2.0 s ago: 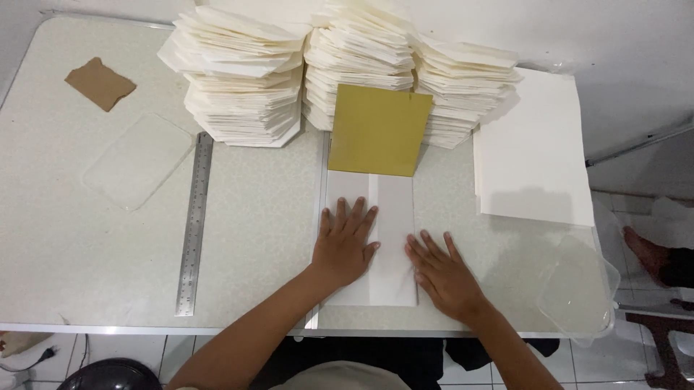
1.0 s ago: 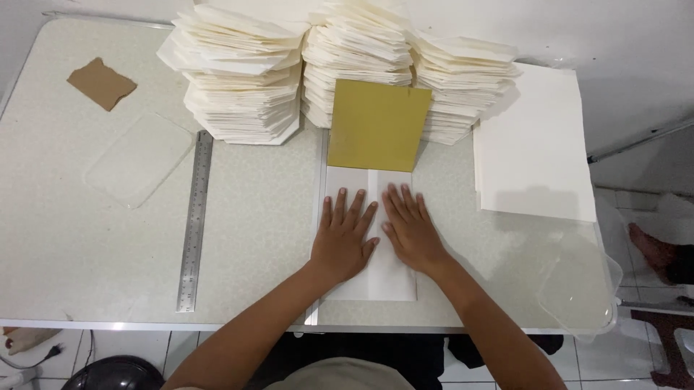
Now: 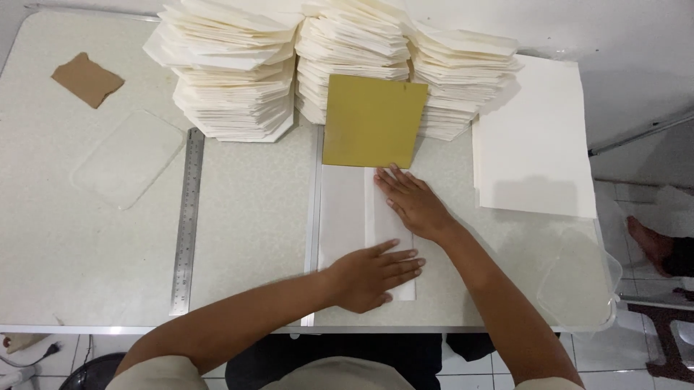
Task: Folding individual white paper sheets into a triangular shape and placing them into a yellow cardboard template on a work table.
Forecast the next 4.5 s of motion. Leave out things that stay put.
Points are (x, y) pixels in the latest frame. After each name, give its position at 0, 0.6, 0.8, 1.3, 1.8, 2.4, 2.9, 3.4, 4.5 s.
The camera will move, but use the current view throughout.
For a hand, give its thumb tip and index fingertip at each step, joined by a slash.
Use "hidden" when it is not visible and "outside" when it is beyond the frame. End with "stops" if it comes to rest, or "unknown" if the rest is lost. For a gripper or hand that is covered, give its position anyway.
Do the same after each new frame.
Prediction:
white paper sheet: (363, 225) (363, 225) (363, 225) (363, 225) (363, 225) (363, 225) (363, 225) (361, 293) (348, 257)
yellow cardboard template: (373, 122) (373, 122) (373, 122) (373, 122) (375, 126) (365, 194) (364, 198) (360, 189) (360, 189)
left hand: (393, 296)/(417, 272) (393, 340)/(423, 316) (399, 336)/(426, 326) (368, 239)/(372, 203) (371, 242)/(375, 204) (392, 301)/(396, 284) (346, 230)/(360, 210) (354, 227)/(365, 195) (362, 211)/(366, 185)
right hand: (388, 200)/(374, 179) (373, 205)/(374, 172) (369, 207)/(375, 172) (369, 208)/(372, 175) (419, 161)/(429, 135) (414, 204)/(399, 203) (418, 218)/(398, 204) (358, 330)/(358, 307) (340, 292)/(375, 242)

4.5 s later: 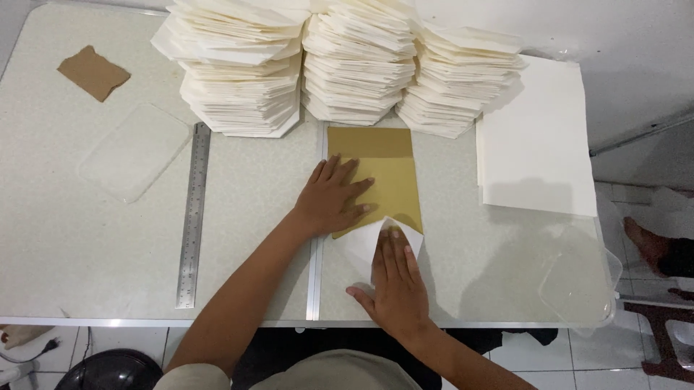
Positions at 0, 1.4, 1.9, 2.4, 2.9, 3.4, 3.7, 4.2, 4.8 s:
white paper sheet: (363, 247) (377, 232) (366, 252) (377, 254) (374, 250) (374, 253) (376, 253) (385, 254) (384, 252)
yellow cardboard template: (375, 181) (375, 181) (375, 181) (375, 181) (375, 181) (371, 168) stops
left hand: (368, 207)/(372, 181) (383, 193)/(376, 199) (381, 190)/(376, 199) (381, 183)/(373, 193) (376, 179)/(367, 188) (371, 180)/(359, 192) (365, 206)/(357, 198) (379, 223)/(371, 194) (374, 217)/(369, 188)
right hand: (346, 287)/(381, 238) (346, 272)/(376, 234) (352, 275)/(380, 234) (379, 209)/(397, 169) (387, 204)/(396, 170) (380, 198)/(379, 193) (379, 196)/(387, 194) (381, 195)/(392, 194) (386, 222)/(379, 198)

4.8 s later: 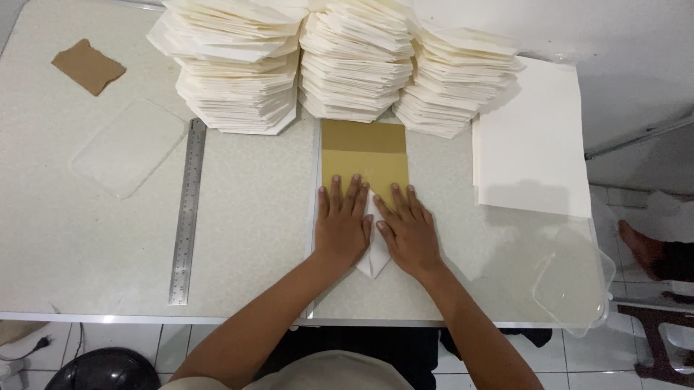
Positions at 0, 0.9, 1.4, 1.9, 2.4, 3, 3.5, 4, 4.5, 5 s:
white paper sheet: (376, 249) (373, 236) (373, 236) (373, 236) (373, 236) (369, 232) (376, 236) stops
left hand: (369, 216)/(365, 188) (366, 212)/(364, 181) (361, 211)/(361, 181) (336, 246)/(344, 216) (360, 307)/(373, 277) (350, 237)/(343, 206) (351, 213)/(349, 210) (349, 213)/(346, 212) (352, 220)/(351, 218) (355, 229)/(354, 228)
right hand: (381, 221)/(375, 198) (380, 291)/(367, 275) (364, 239)/(363, 204) (364, 232)/(360, 197) (369, 228)/(363, 196) (372, 229)/(383, 198) (379, 216)/(386, 211) (381, 212)/(386, 210) (385, 218)/(385, 217) (385, 225)/(385, 224)

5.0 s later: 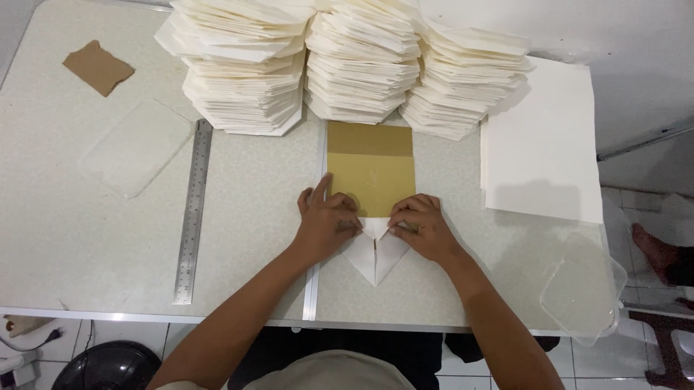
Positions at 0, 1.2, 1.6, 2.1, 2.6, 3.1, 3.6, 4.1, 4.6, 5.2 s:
white paper sheet: (375, 245) (370, 264) (369, 274) (358, 286) (358, 290) (364, 276) (365, 257) (360, 263) (360, 241) (369, 238)
yellow cardboard template: (371, 177) (371, 177) (371, 177) (367, 184) (367, 192) (370, 192) (371, 196) (373, 194) (374, 183) (374, 180)
left hand: (359, 230)/(357, 229) (373, 226)/(365, 220) (375, 227)/(365, 201) (357, 257)/(368, 243) (359, 265)/(368, 257) (370, 269)/(369, 263) (367, 288)/(361, 273) (366, 275)/(359, 273) (359, 264)/(363, 258) (363, 245)/(360, 245)
right hand: (389, 227)/(389, 226) (384, 259)/(375, 222) (387, 240)/(370, 225) (377, 252)/(363, 246) (371, 264)/(362, 264) (370, 273)/(368, 274) (365, 298)/(367, 297) (365, 289)/(371, 262) (367, 269)/(365, 260) (369, 248)/(378, 242)

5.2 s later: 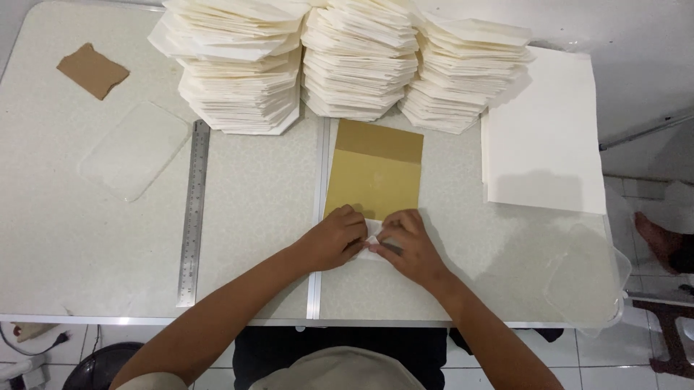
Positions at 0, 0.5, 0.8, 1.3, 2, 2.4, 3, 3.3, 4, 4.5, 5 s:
white paper sheet: (371, 238) (373, 236) (370, 237) (372, 248) (367, 256) (368, 255) (380, 266) (351, 253) (317, 199) (273, 157) (314, 144)
yellow cardboard template: (375, 177) (376, 173) (376, 174) (375, 179) (373, 186) (373, 188) (376, 195) (396, 198) (396, 199) (423, 209) (381, 251)
left hand: (366, 242)/(363, 242) (359, 237)/(354, 233) (358, 238)/(356, 219) (360, 248)/(359, 240) (356, 272)/(357, 267) (351, 279)/(356, 276) (358, 283)/(360, 272) (346, 259)/(335, 253) (305, 197)/(311, 203) (204, 160)/(213, 163) (239, 151)/(252, 153)
right hand: (372, 245)/(380, 239) (369, 237)/(380, 218) (372, 238)/(380, 225) (381, 250)/(381, 249) (376, 269)/(375, 266) (375, 278)/(376, 267) (384, 172)/(396, 134) (425, 172)/(441, 169) (433, 186)/(439, 191) (462, 192)/(483, 191) (395, 197)/(404, 172)

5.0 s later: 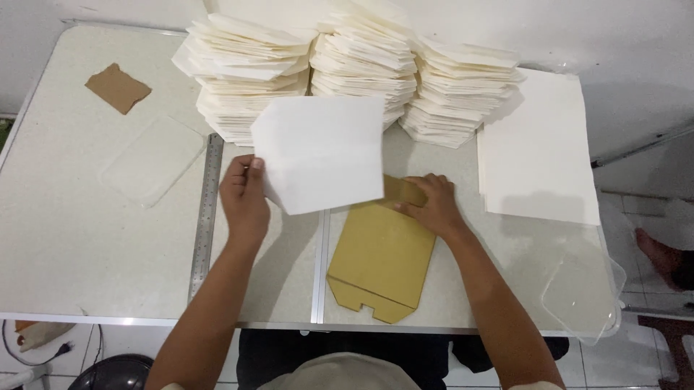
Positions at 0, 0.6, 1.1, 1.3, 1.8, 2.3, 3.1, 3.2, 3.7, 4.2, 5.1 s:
white paper sheet: (321, 153) (376, 154) (378, 151) (389, 200) (379, 213) (379, 213) (379, 213) (379, 213) (379, 213) (378, 214) (377, 185)
yellow cardboard template: (383, 249) (370, 277) stops
left hand: (252, 159)/(264, 161) (324, 177)/(326, 176) (332, 209)/(348, 191) (371, 254)/(387, 236) (373, 279)/(376, 234) (347, 245)/(340, 207) (349, 245)/(339, 210) (350, 244)/(339, 209) (403, 265)/(379, 211) (349, 261)/(364, 227) (351, 198)/(356, 177)
right hand: (396, 205)/(405, 181) (407, 175)/(406, 165) (437, 173)/(444, 163) (474, 176)/(478, 166) (334, 305)/(365, 240) (352, 321)/(390, 256) (364, 196)/(377, 157) (374, 196)/(389, 162) (411, 199)/(426, 173) (433, 173)/(443, 160) (405, 211)/(401, 197)

